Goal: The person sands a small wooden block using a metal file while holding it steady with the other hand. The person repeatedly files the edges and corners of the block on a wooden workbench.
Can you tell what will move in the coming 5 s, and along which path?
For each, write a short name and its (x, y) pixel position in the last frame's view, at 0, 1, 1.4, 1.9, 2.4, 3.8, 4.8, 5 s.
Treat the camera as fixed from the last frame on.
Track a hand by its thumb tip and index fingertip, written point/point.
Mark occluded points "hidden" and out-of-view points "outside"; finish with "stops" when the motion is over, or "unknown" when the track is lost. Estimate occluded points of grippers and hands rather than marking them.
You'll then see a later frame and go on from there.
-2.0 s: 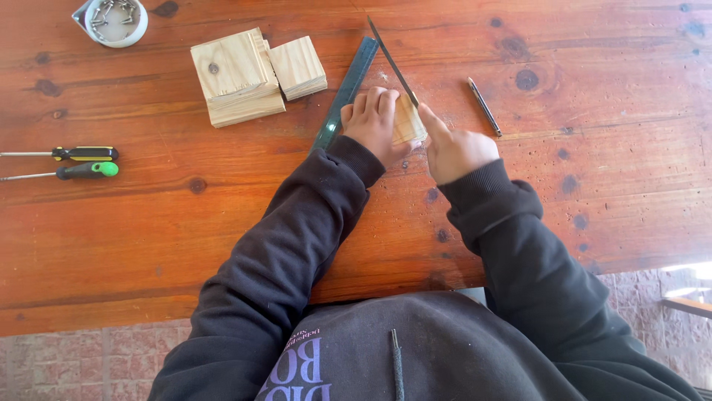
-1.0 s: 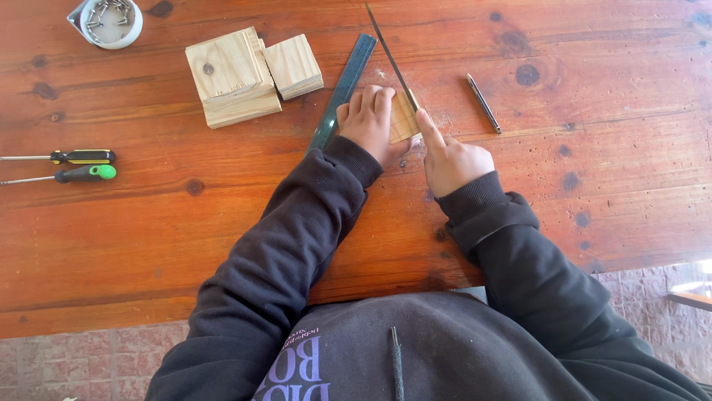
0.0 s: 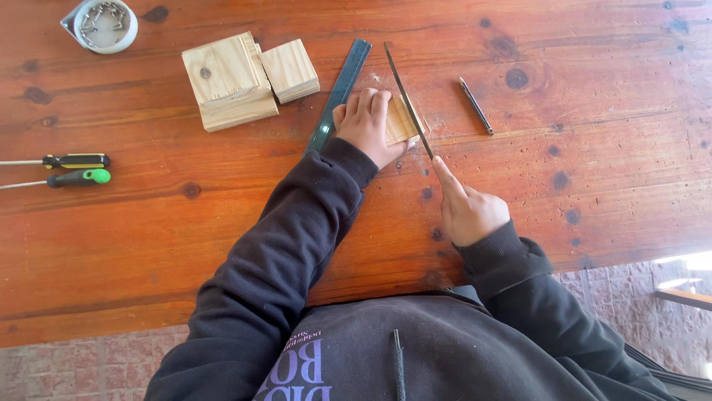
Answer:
long thin metal file: (408, 101) (405, 97) (411, 114) (411, 114) (400, 88) (399, 84) (386, 59) (396, 76)
right hand: (448, 199)/(435, 160) (445, 193)/(434, 156) (456, 204)/(461, 162) (455, 194)/(447, 166) (442, 183)/(432, 152) (440, 177)/(428, 146) (424, 147)/(413, 117) (434, 168)/(425, 137)

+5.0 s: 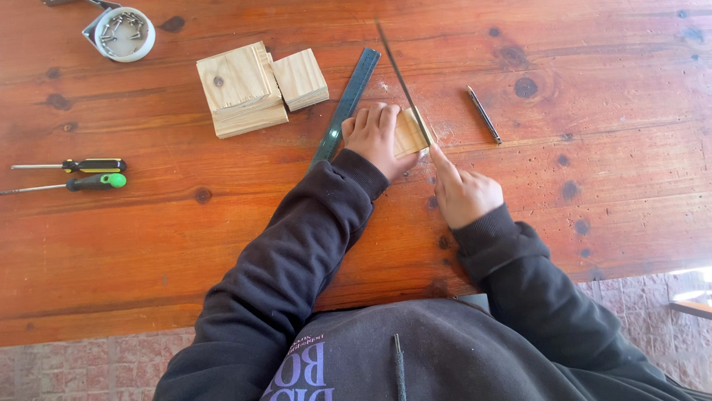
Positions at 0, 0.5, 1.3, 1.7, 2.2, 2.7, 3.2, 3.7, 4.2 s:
long thin metal file: (404, 86) (398, 74) (396, 68) (409, 92) (412, 103) (410, 91) (402, 75) (410, 91) (411, 92)
right hand: (441, 177)/(432, 146) (435, 164)/(426, 135) (432, 163)/(423, 131) (446, 189)/(437, 159) (453, 200)/(444, 170) (448, 191)/(439, 160) (435, 167)/(427, 135) (444, 191)/(437, 160) (443, 196)/(438, 163)

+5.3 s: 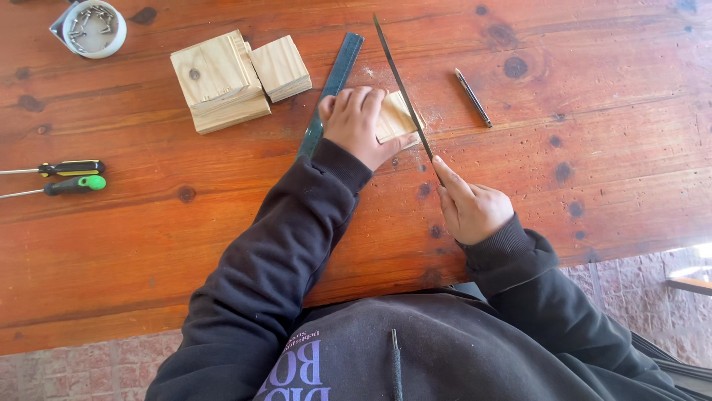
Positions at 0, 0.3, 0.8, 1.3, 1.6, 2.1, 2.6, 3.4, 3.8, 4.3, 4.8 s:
long thin metal file: (403, 89) (363, 82) (322, 107) (319, 104) (332, 115) (321, 107) (311, 86) (316, 92) (305, 81) (336, 113) (327, 104)
small wooden block: (392, 117) (357, 125) (340, 147) (342, 138) (339, 136) (340, 136) (341, 137) (343, 138) (341, 138) (343, 136) (348, 142)
left hand: (408, 143)/(384, 98) (380, 126)/(352, 116) (349, 155)/(336, 145) (343, 145)/(334, 144) (345, 146)/(331, 144) (345, 146)/(331, 144) (346, 147)/(334, 144) (347, 148)/(335, 143) (343, 148)/(336, 140) (345, 144)/(336, 138) (353, 150)/(340, 148)
right hand: (445, 194)/(435, 162) (429, 189)/(409, 157) (395, 197)/(378, 168) (402, 193)/(374, 158) (413, 205)/(386, 172) (401, 189)/(374, 161) (374, 161)/(349, 132) (385, 172)/(361, 143) (358, 146)/(336, 116) (413, 207)/(393, 180) (405, 196)/(380, 167)

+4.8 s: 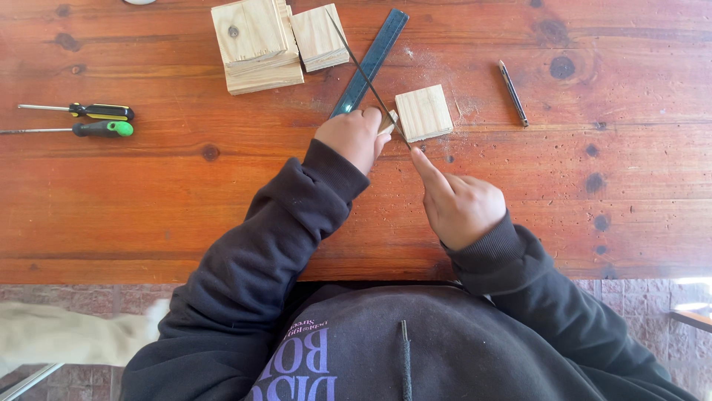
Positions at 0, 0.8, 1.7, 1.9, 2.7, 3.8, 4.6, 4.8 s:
long thin metal file: (368, 81) (407, 76) (419, 56) (432, 52) (429, 58) (436, 67) (437, 57) (438, 73)
small wooden block: (380, 125) (379, 163) (398, 112) (412, 112) (416, 113) (423, 109) stops
left hand: (384, 134)/(371, 129) (379, 188)/(382, 151) (405, 119)/(403, 102) (424, 118)/(418, 102) (434, 114)/(428, 101) (423, 122)/(419, 109) (424, 124)/(425, 107) (425, 122)/(426, 105)
right hand: (433, 186)/(412, 153) (459, 171)/(448, 137) (466, 170)/(459, 135) (470, 165)/(465, 129) (466, 166)/(458, 128) (462, 191)/(453, 149) (462, 174)/(454, 128) (465, 198)/(457, 155)

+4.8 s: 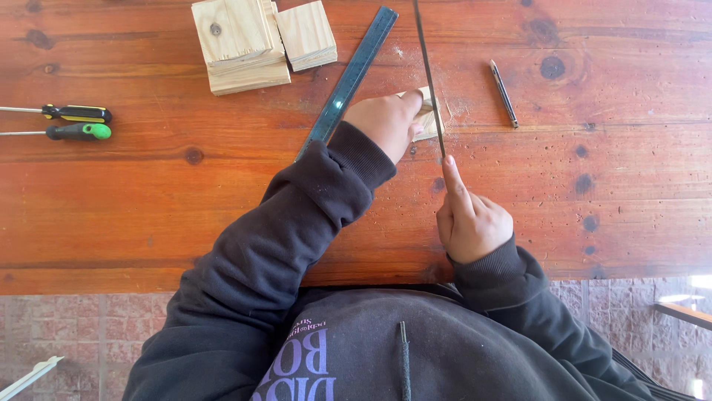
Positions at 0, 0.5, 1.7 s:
long thin metal file: (428, 74) (424, 50) (425, 54)
right hand: (456, 201)/(448, 158) (450, 162)/(443, 114) (447, 166)/(443, 120)

